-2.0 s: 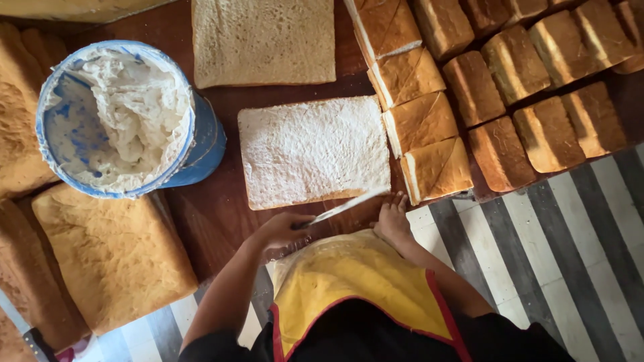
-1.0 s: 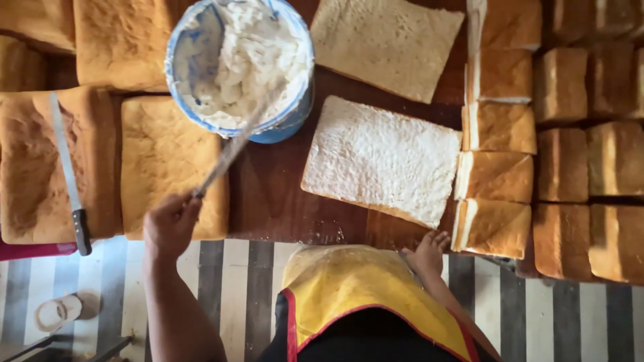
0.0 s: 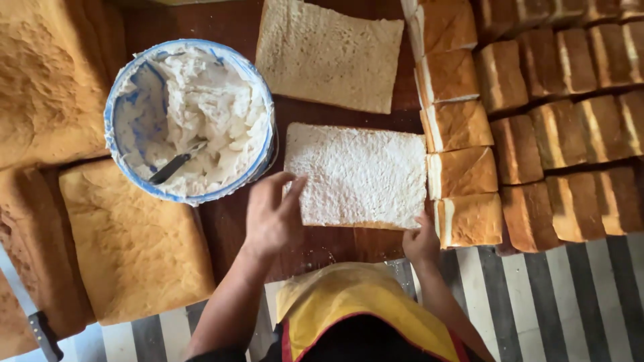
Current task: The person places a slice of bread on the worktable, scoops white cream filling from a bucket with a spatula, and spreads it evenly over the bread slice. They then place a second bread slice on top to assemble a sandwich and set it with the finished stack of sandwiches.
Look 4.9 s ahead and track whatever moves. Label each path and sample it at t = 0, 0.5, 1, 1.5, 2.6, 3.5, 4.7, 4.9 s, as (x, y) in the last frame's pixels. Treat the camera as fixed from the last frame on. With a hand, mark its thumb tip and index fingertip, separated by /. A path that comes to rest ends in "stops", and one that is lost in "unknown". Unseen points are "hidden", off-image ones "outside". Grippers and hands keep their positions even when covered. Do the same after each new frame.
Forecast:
large bread slice with cream on one side: (355, 177) (350, 204) stops
large rectangular bread slice: (328, 56) (328, 56) (326, 58) (335, 50) (351, 148) (355, 160) (363, 158) (369, 156)
left hand: (290, 192)/(298, 169) (334, 113)/(313, 94) (308, 98)/(296, 98) (282, 69)/(273, 68) (300, 177)/(302, 180) (285, 188)/(259, 189) (288, 196)/(278, 191) (288, 195)/(282, 191)
right hand: (413, 228)/(425, 210) (389, 121)/(396, 112) (377, 100)/(390, 81) (386, 52)/(385, 39) (424, 183)/(430, 176) (408, 196)/(426, 191) (408, 193)/(420, 190) (422, 191)/(421, 187)

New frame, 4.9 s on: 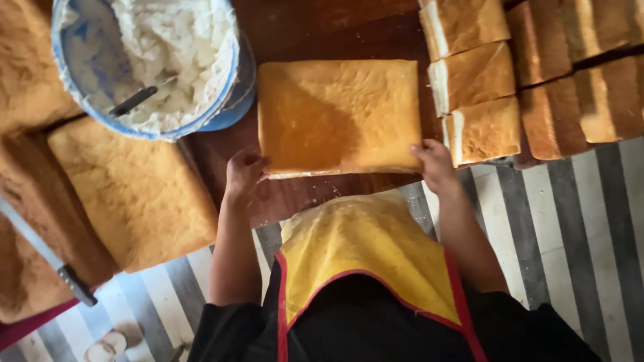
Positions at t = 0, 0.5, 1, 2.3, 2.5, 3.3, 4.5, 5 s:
large bread slice with cream on one side: (337, 173) hidden hidden hidden hidden hidden (341, 152) (343, 149)
large rectangular bread slice: (339, 116) (338, 116) (333, 112) (334, 124) (338, 126) (338, 141) hidden hidden
left hand: (267, 160)/(263, 156) (283, 163)/(277, 149) (312, 166)/(323, 150) (266, 171)/(260, 168) (276, 155)/(260, 149) (286, 128)/(272, 122) (275, 191)/(263, 190) (269, 196)/(262, 199)
right hand: (412, 146)/(414, 142) (398, 158)/(411, 140) (369, 168)/(363, 154) (404, 133)/(415, 132) (407, 135)/(421, 125) (397, 114)/(397, 109) (405, 171)/(413, 160) (414, 170)/(419, 158)

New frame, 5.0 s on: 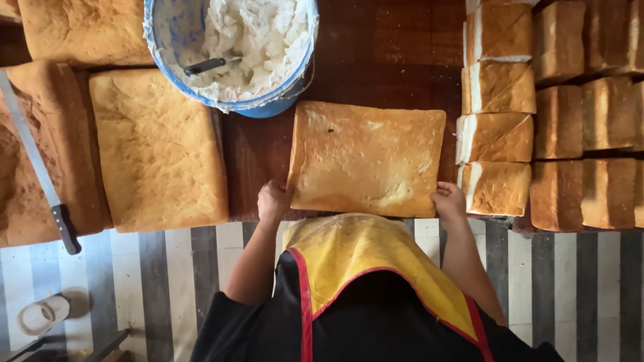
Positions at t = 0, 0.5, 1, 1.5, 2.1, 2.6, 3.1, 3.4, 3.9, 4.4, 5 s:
large bread slice with cream on one side: (366, 159) (366, 150) (373, 144) (391, 143) (388, 151) (382, 163) (385, 161) (393, 154) (412, 85) (407, 23) (378, 21)
left hand: (291, 184)/(282, 187) (300, 180)/(292, 167) (356, 204)/(363, 190) (320, 206)/(325, 194) (310, 141)/(300, 143) (311, 128)/(306, 127) (310, 179)/(298, 182) (318, 181)/(306, 179) (331, 118)/(322, 114) (337, 102)/(337, 106) (338, 168)/(337, 156)
right hand: (431, 192)/(438, 183) (430, 184)/(436, 177) (393, 197)/(393, 191) (428, 176)/(429, 169) (446, 130)/(451, 128) (433, 143)/(444, 143) (436, 200)/(432, 201) (443, 202)/(441, 199) (464, 132)/(461, 136) (439, 101)/(438, 102) (401, 135)/(403, 129)

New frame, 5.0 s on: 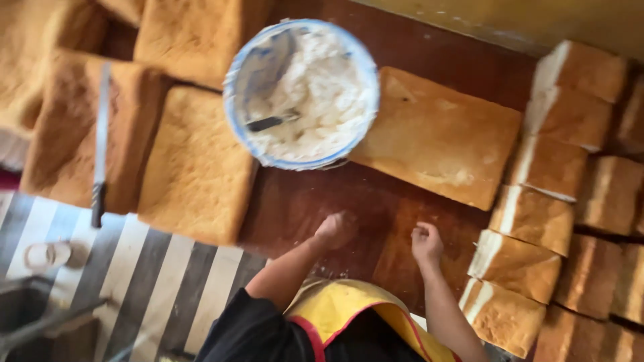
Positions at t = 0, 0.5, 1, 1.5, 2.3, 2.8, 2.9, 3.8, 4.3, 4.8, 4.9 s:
large rectangular bread slice: (198, 166) (198, 166) (204, 139) (195, 158) (337, 213) (375, 214) (371, 215) (364, 223) (431, 110) (445, 101) (445, 101)
left hand: (348, 232)/(352, 222) (196, 194)/(178, 190) (153, 185)/(158, 186) (145, 205)/(158, 196) (322, 287)/(323, 278) (307, 233)/(294, 214) (309, 229)/(297, 209) (302, 231)/(302, 217) (367, 169)/(367, 147) (330, 226)/(327, 195) (332, 224)/(329, 193)
right hand: (417, 227)/(421, 221) (309, 210)/(311, 203) (234, 192)/(240, 196) (223, 214)/(230, 202) (415, 204)/(418, 201) (414, 266)/(442, 263) (403, 277)/(425, 277) (408, 282)/(413, 282) (456, 194)/(464, 181) (388, 248)/(410, 230) (390, 243)/(413, 226)

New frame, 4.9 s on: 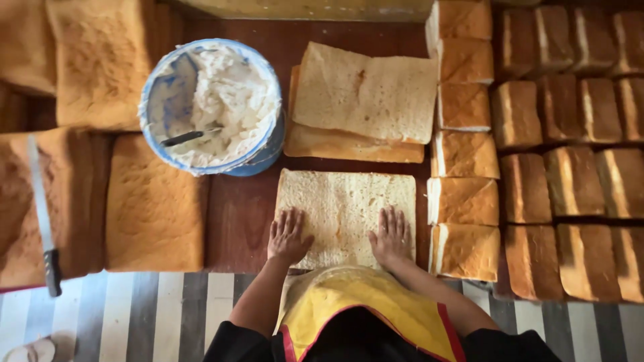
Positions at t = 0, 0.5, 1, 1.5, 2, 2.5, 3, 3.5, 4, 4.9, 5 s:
black-handled metal spatula: (192, 136) (192, 136) (199, 128) (160, 59) (217, 124) (228, 132) (270, 210) (257, 240) (281, 218) (301, 222) (297, 217)
left hand: (312, 235)/(298, 209) (220, 158)/(202, 136) (178, 113)/(177, 118) (118, 76)/(125, 66) (208, 137)/(212, 146) (219, 158)/(232, 165) (246, 245)/(253, 231) (207, 272)/(225, 253) (250, 249)/(252, 250) (277, 256)/(275, 234) (281, 246)/(280, 225)
right hand: (369, 232)/(383, 209) (357, 234)/(375, 210) (355, 241)/(374, 224) (359, 255)/(381, 250) (371, 239)/(393, 230) (368, 235)/(384, 223) (361, 241)/(375, 221) (362, 241)/(374, 221) (363, 240)/(375, 221) (369, 240)/(375, 220) (368, 241)/(373, 218)

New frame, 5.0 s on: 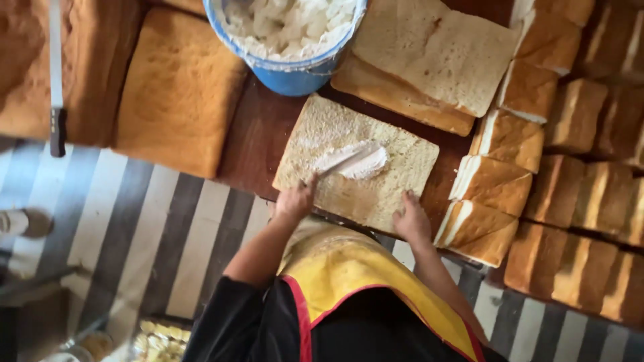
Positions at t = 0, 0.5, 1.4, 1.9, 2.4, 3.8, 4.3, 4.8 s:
black-handled metal spatula: (332, 169) (292, 153) (307, 169) (318, 162) (281, 152) (366, 176) (377, 218) (389, 169)
left hand: (308, 193)/(313, 171) (288, 195)/(280, 181) (284, 201)/(283, 186) (289, 190)/(289, 174) (272, 192)/(266, 179) (338, 204)/(342, 193) (339, 227)/(348, 218) (376, 197)/(376, 188)
right hand: (394, 212)/(405, 191) (394, 211)/(404, 183) (401, 212)/(411, 187) (398, 218)/(412, 194) (398, 218)/(413, 194) (404, 226)/(398, 230) (430, 229)/(402, 223) (431, 232)/(408, 226)

